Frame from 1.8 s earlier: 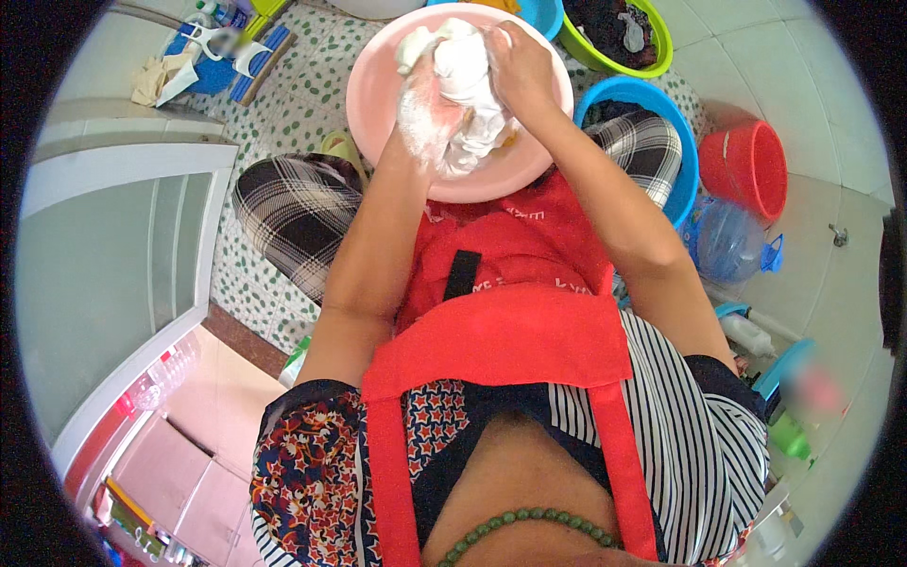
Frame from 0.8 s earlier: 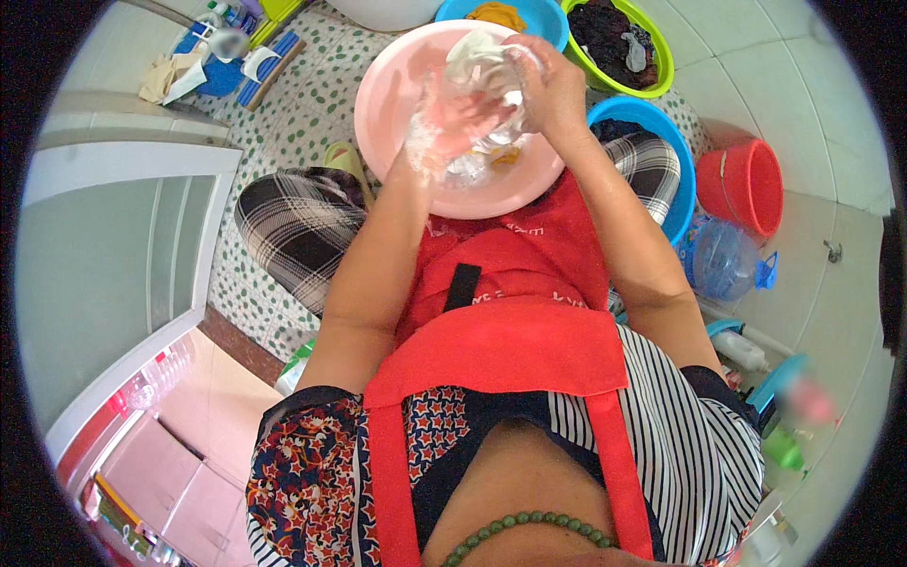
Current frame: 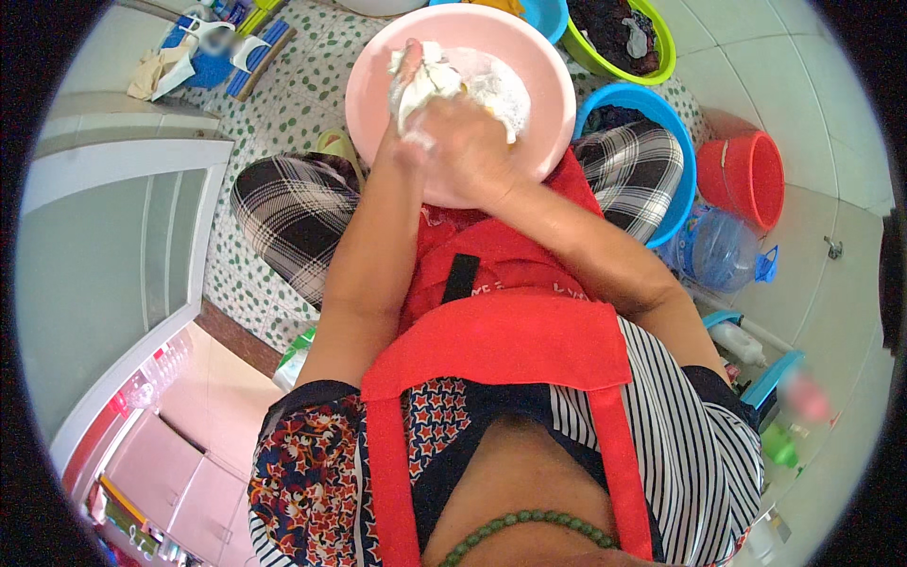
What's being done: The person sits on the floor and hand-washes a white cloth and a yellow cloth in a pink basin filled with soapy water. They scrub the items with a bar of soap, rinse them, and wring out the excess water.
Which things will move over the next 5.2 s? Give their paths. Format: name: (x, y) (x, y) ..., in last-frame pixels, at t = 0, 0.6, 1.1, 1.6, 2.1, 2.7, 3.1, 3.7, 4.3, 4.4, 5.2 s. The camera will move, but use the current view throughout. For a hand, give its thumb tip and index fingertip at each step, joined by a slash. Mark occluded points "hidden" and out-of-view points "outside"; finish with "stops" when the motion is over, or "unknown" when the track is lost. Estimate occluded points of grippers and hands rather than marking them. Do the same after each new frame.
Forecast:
white cloth: (437, 85) (459, 104) (477, 100) (437, 95) (443, 101) (413, 119) (475, 95) (472, 57) (469, 9) (453, 8) (503, 9)
left hand: (415, 55)/(440, 57) (435, 61)/(458, 59) (435, 47)/(458, 45) (418, 53)/(457, 55) (423, 55)/(443, 50) (414, 67)/(432, 64) (427, 54)/(438, 53) outside unknown
right hand: (413, 120)/(435, 97) (438, 62)/(455, 58) (470, 46)/(481, 47) (429, 127)/(428, 98) (432, 97)/(442, 80) (422, 102)/(434, 85) (499, 68)/(497, 53) (506, 60)/(516, 40) outside outside unknown

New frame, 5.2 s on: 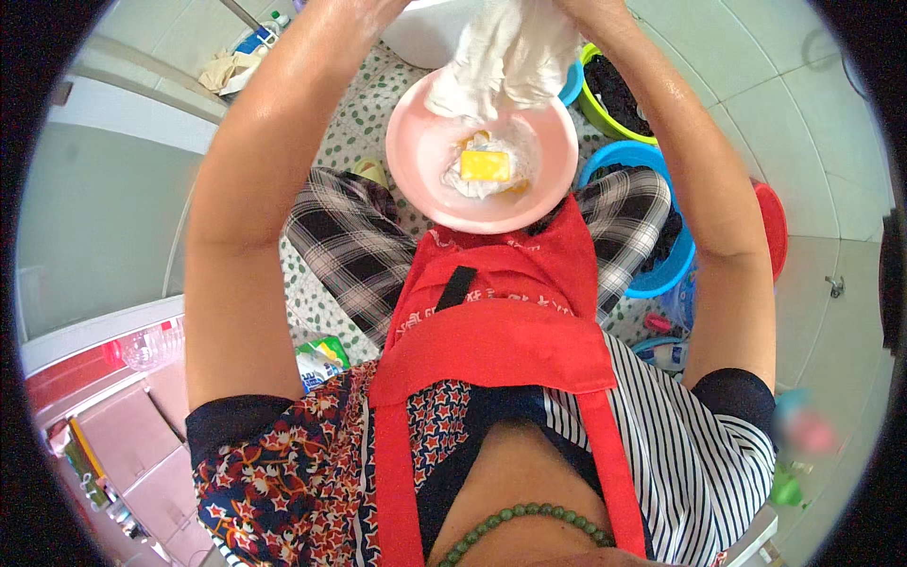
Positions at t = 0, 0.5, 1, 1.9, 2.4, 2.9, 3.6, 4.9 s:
white cloth: (503, 54) (499, 106) (484, 146) (488, 156) (535, 131) (508, 122) (506, 128) (513, 122)
left hand: outside (476, 123)/(456, 90) (481, 93)/(482, 95) (488, 137)/(496, 120) (458, 155)/(457, 139) (414, 95)/(415, 87) (476, 75)/(490, 74) (500, 82)/(517, 75)
right hand: outside outside (504, 136)/(518, 80) (508, 122)/(506, 108) (596, 57)/(595, 54) (586, 65)/(578, 64) (498, 85)/(497, 62) (499, 48)/(505, 46)

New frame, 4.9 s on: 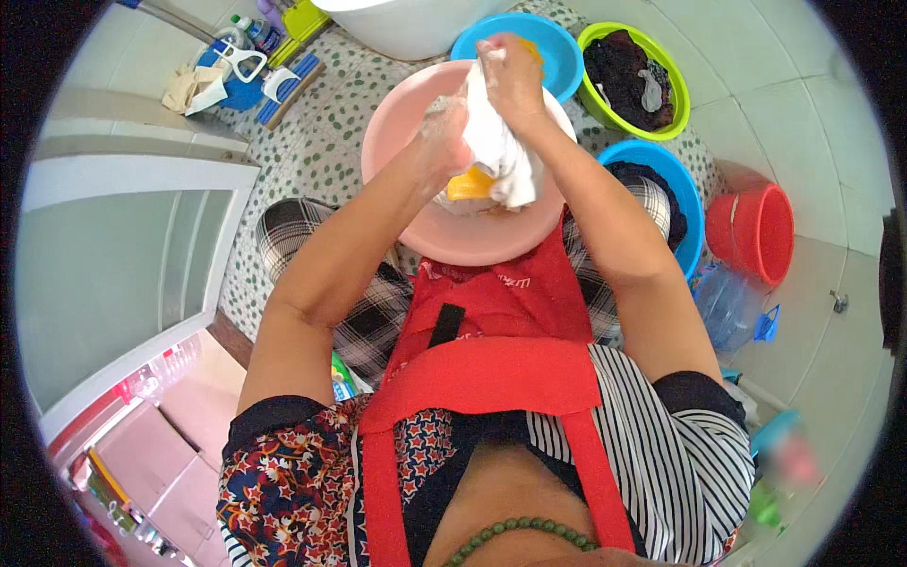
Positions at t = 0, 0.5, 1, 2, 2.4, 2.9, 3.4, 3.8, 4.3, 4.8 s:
white cloth: (495, 139) (515, 120) (489, 122) (484, 146) (486, 133) (472, 76) (435, 151) (437, 159) stops
left hand: (478, 97)/(498, 83) (447, 69)/(466, 75) (430, 71)/(451, 69) (475, 110)/(474, 85) (441, 59)/(467, 64) (410, 69)/(501, 71) (415, 133)/(435, 121) (420, 143)/(435, 131) (432, 147)/(442, 133) (420, 143)/(445, 132)
right hand: (475, 56)/(482, 50) (441, 87)/(443, 84) (419, 113)/(426, 106) (455, 79)/(464, 74) (467, 85)/(466, 53) (458, 57)/(466, 47) (428, 120)/(446, 108) (426, 120)/(444, 118) (428, 136)/(441, 131) (430, 158)/(442, 151)

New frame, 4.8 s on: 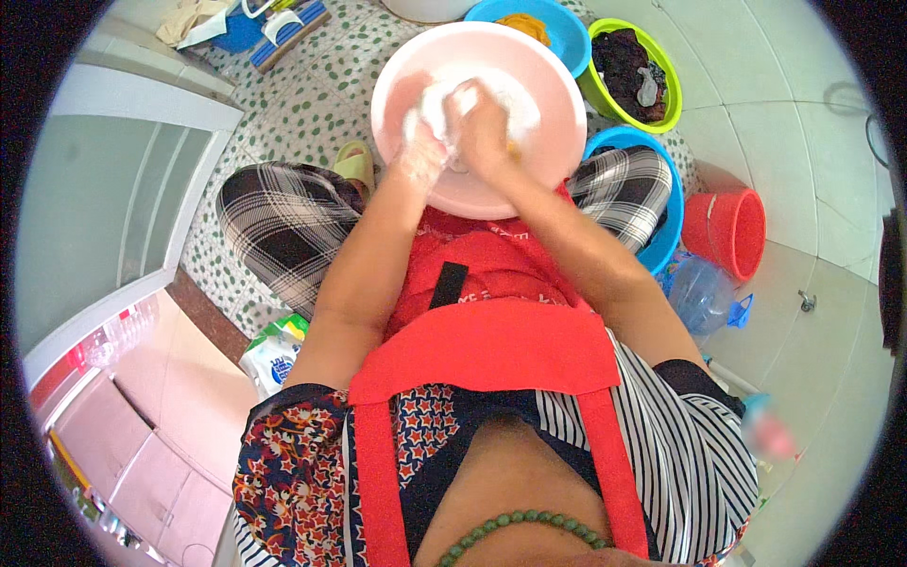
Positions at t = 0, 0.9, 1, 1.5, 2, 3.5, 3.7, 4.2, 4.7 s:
white cloth: (445, 108) (445, 98) (426, 123) (440, 111) (460, 110) (451, 108) (429, 120) (424, 126) (417, 130)
left hand: (433, 86)/(459, 79) (421, 73)/(443, 69) (406, 88)/(426, 82) (429, 91)/(450, 83) (439, 89)/(459, 86) (421, 81)/(455, 79) (436, 94)/(450, 80) (420, 92)/(439, 79) (412, 97)/(446, 82)
right hand: (445, 99)/(456, 95) (454, 102)/(459, 81) (428, 133)/(424, 106) (438, 113)/(446, 99) (456, 79)/(474, 73) (433, 129)/(441, 99) (416, 169)/(412, 139) (416, 143)/(426, 109) (423, 131)/(433, 101)

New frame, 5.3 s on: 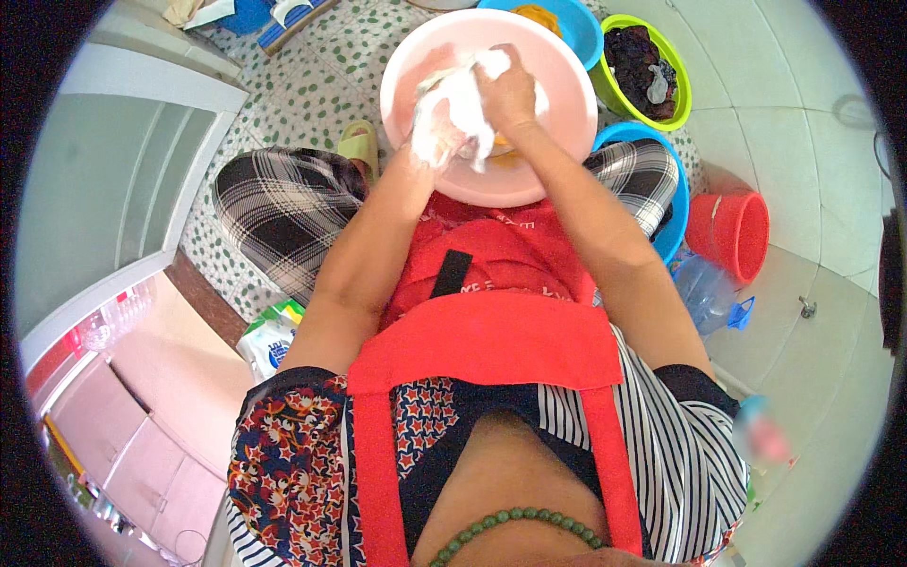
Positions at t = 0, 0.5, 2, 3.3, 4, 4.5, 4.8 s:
white cloth: (465, 102) (436, 104) (443, 120) (447, 113) (477, 109) (438, 126) (482, 116)
left hand: (445, 72)/(466, 67) (418, 61)/(454, 57) (449, 74)/(468, 66) (435, 64)/(479, 63) (456, 83)/(478, 79) (445, 74)/(471, 74) (458, 74)/(484, 72)
right hand: (461, 78)/(481, 58) (447, 133)/(451, 97) (478, 78)/(493, 57) (472, 104)/(466, 82) (498, 76)/(507, 65) (431, 120)/(443, 106) (488, 70)/(499, 70)

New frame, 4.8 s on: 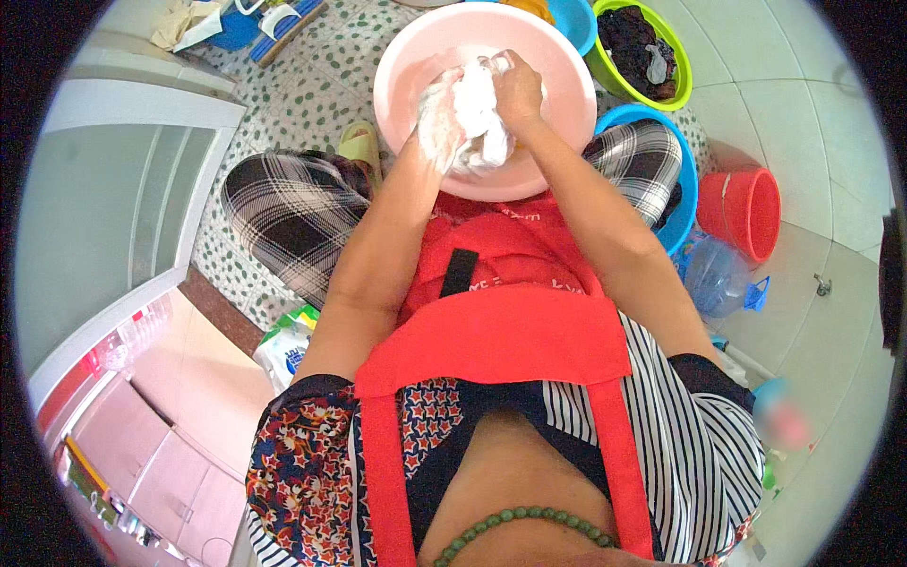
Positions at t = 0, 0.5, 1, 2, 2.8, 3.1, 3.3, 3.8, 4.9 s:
white cloth: (478, 106) (457, 118) (498, 51) (487, 54) (511, 61) stops
yellow soap bar: (497, 122) (497, 122) (497, 122) (497, 122) (522, 78) (529, 56) (546, 76) stops
white garment with yellow trim: hidden hidden (474, 143) (474, 143) (505, 128) (483, 117) (496, 114) (544, 118) (483, 91)
left hand: (454, 68)/(480, 64) (441, 69)/(452, 65) (418, 33)/(426, 31) (440, 124)/(443, 106) (485, 117)/(468, 104) (472, 121)/(477, 117) (478, 127)/(473, 102) (500, 123)/(496, 94) (433, 103)/(439, 93)
right hand: (484, 62)/(495, 61) (437, 87)/(452, 79) (509, 29)/(516, 18) (476, 102)/(475, 84) (494, 98)/(517, 89) (503, 70)/(523, 64) (499, 84)/(507, 91) (529, 89)/(499, 84) (471, 77)/(459, 87)

